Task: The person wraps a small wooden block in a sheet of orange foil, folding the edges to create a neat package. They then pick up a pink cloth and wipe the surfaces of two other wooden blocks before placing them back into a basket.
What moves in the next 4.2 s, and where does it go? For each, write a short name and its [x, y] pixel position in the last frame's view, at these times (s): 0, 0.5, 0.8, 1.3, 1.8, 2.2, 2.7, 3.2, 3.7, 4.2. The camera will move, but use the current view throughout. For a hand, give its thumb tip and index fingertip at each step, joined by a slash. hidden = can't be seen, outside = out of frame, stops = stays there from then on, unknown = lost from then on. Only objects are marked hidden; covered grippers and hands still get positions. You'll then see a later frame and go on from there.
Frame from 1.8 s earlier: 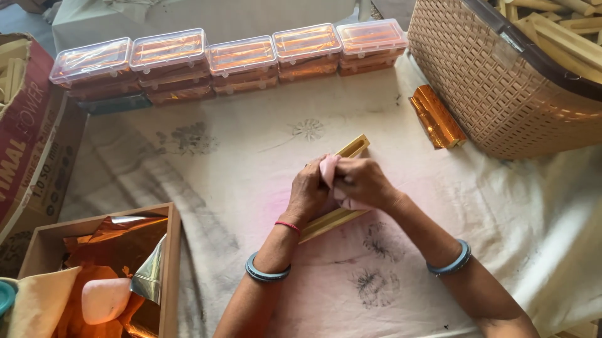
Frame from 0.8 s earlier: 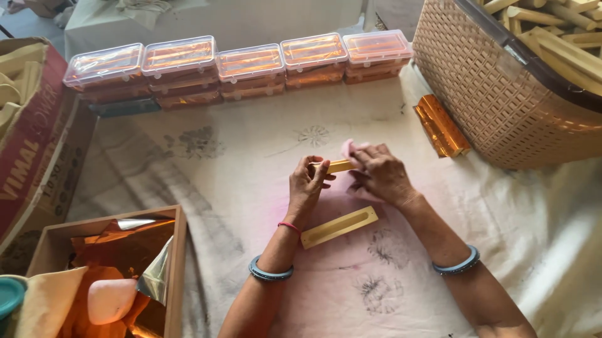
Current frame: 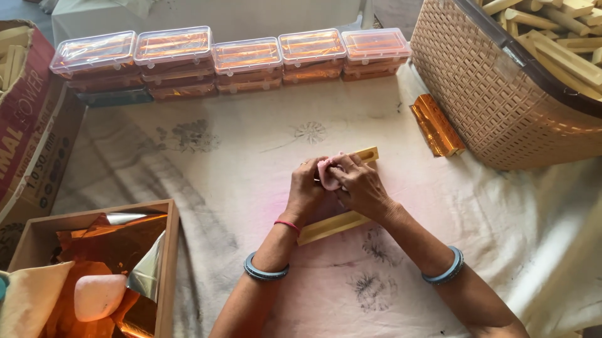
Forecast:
pink cloth: [327, 174] [376, 167] [384, 157] [350, 151] [368, 135] [335, 163] [327, 198] [354, 147] [368, 167] [357, 183]
slotted wooden block: [350, 160] [343, 164] [339, 157] [341, 155] [349, 161] [349, 143] [340, 163] [346, 160] [353, 156] [361, 152]
slotted wooden block: [334, 225] [334, 225] [334, 225] [334, 225] [334, 225] [334, 225] [323, 234] [343, 170] [352, 175] [364, 165]
left hand: [332, 174]/[327, 157] [333, 177]/[324, 162] [331, 168]/[320, 160] [323, 158]/[326, 174] [328, 165]/[334, 177] [318, 157]/[325, 167] [307, 157]/[306, 149] [331, 168]/[329, 154] [344, 185]/[342, 159] [343, 181]/[339, 153]
right hand: [338, 185]/[328, 164] [374, 157]/[378, 146] [381, 150]/[387, 139] [348, 168]/[341, 152] [356, 158]/[358, 133] [336, 185]/[327, 178] [333, 231]/[315, 222] [350, 183]/[344, 167] [364, 179]/[353, 156] [355, 184]/[347, 170]

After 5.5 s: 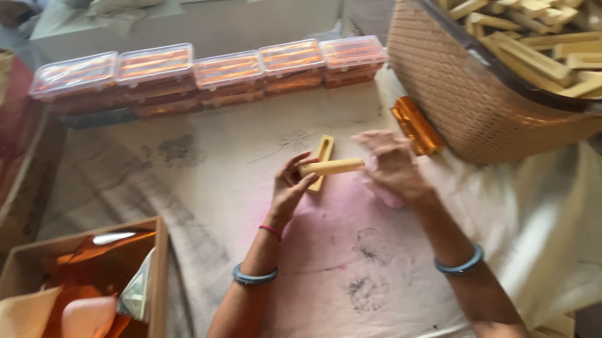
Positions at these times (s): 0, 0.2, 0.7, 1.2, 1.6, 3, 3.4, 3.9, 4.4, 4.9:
pink cloth: [384, 184] [385, 164] stops
slotted wooden block: [322, 160] [322, 160] [330, 156] [318, 153] [309, 152] [309, 159] [308, 158] [307, 162] [300, 155] [300, 155]
slotted wooden block: [332, 167] [327, 169] outside [523, 61] stops
slotted wooden block: hidden hidden hidden hidden hidden hidden hidden hidden [338, 148] [313, 165]
left hand: [315, 175]/[310, 153] [307, 168]/[307, 152] [308, 168]/[312, 165] [305, 174]/[308, 170] [304, 175]/[306, 170] [302, 176]/[303, 170] [307, 177]/[301, 168] [298, 178]/[287, 161] [310, 163]/[330, 161] [302, 157]/[318, 164]
right hand: [364, 168]/[359, 141] [339, 176]/[336, 159] [515, 35]/[539, 12] [554, 80]/[565, 50] [570, 89]/[584, 61] [558, 82]/[577, 56] unknown

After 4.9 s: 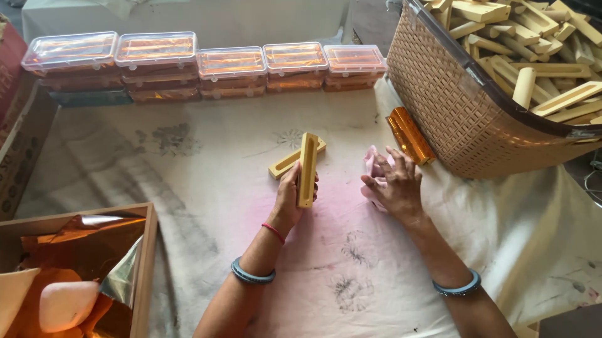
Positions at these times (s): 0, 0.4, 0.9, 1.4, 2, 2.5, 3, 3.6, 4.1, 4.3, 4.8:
pink cloth: [375, 175] [381, 173] [361, 169] [344, 185] [342, 180] [334, 198] [341, 176] [351, 201] [360, 193] [351, 197] [325, 204]
slotted wooden block: [307, 170] [311, 171] [337, 190] [330, 188] [326, 182] [313, 178] [321, 201] [342, 188] [332, 198] [328, 196] [319, 184]
left hand: [297, 162]/[312, 169] [299, 162]/[315, 168] [334, 182]/[345, 181] [325, 177]/[339, 178] [323, 172]/[336, 169] [306, 164]/[319, 161] [315, 174]/[336, 175] [347, 197]/[349, 177] [333, 185]/[340, 183] [328, 178]/[338, 189] [324, 172]/[333, 176]
right hand: [360, 182]/[374, 158] [374, 187]/[378, 167] [348, 190]/[354, 165] [341, 213]/[334, 204] [338, 214]/[334, 200] [336, 222]/[333, 214] [331, 204]/[330, 184] [358, 183]/[354, 167] [365, 178]/[368, 170] [354, 183]/[355, 170] [327, 219]/[319, 203]

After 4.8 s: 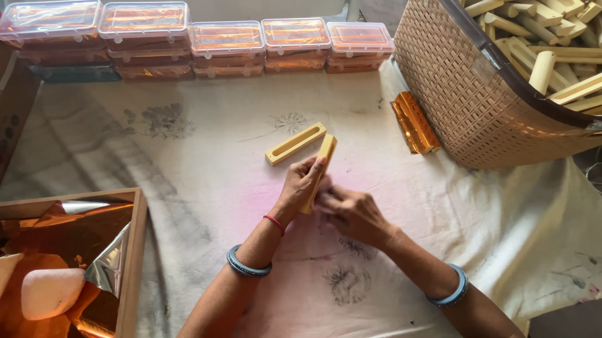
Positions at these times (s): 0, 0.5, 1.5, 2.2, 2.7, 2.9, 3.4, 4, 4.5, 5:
pink cloth: [325, 195] [328, 201] [309, 197] [363, 187] [343, 190] [349, 202] [331, 198] [360, 172] [321, 209] [342, 176]
slotted wooden block: [319, 173] [310, 172] [322, 169] [337, 204] [315, 167] [314, 166] [337, 165] [337, 191] [332, 171] [332, 194]
left hand: [324, 160]/[333, 164] [306, 153]/[318, 162] [312, 159]/[324, 161] [351, 188]/[359, 191] [310, 155]/[323, 166] [306, 153]/[319, 164] [328, 165]/[339, 172] [338, 168]/[349, 181] [321, 159]/[341, 167] [321, 160]/[351, 172]
right hand: [326, 209]/[319, 193] [324, 216]/[319, 205] [311, 219]/[307, 201] [370, 158]/[369, 154] [347, 193]/[345, 174] [351, 209]/[349, 183] [326, 212]/[327, 188] [353, 175]/[359, 155] [323, 218]/[317, 199] [344, 188]/[348, 168]

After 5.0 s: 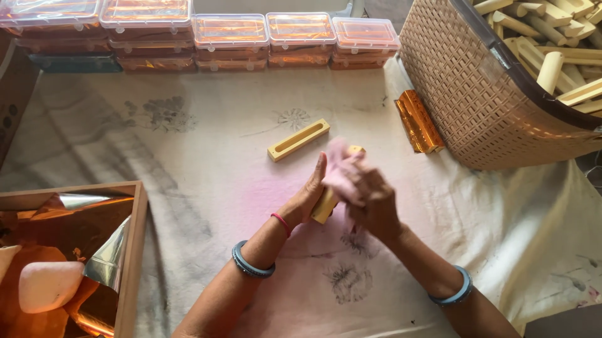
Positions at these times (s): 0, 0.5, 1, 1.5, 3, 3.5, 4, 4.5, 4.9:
pink cloth: [342, 174] [375, 175] [350, 171] [345, 177] [308, 220] [364, 163] [328, 183] [315, 201] [340, 172]
slotted wooden block: [332, 192] [342, 186] [331, 195] [326, 184] [317, 168] [328, 194] [318, 173] [312, 159] [322, 202]
left hand: [321, 158]/[351, 170] [356, 191]/[355, 177] [333, 166]/[345, 179] [330, 163]/[344, 171] [307, 151]/[318, 142] [336, 172]/[347, 174] [316, 159]/[327, 159] [303, 153]/[315, 151] [315, 163]/[340, 175]
right hand: [344, 186]/[349, 166] [376, 161]/[371, 159] [356, 178]/[351, 163] [351, 191]/[345, 177] [313, 227]/[304, 216] [356, 171]/[360, 154] [333, 196]/[330, 175] [320, 222]/[319, 201] [333, 191]/[340, 165]

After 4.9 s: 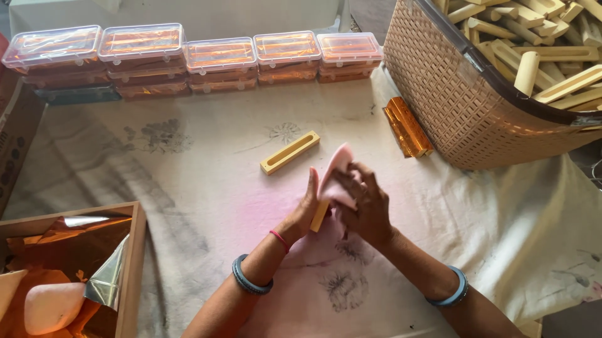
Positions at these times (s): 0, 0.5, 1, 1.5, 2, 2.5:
pink cloth: [336, 178] [351, 167] [300, 235] [318, 218] [361, 180] [333, 187]
slotted wooden block: [323, 208] [327, 200] [308, 178] [320, 178] [334, 210] [320, 194]
left hand: [313, 171]/[339, 182] [331, 178]/[343, 189] [296, 161]/[311, 170] [308, 167]/[323, 178] [355, 213]/[352, 198] [317, 170]/[334, 172]
right hand: [330, 197]/[336, 172] [354, 175]/[355, 156] [308, 238]/[303, 229] [319, 222]/[319, 208] [360, 177]/[356, 171] [333, 197]/[333, 177]

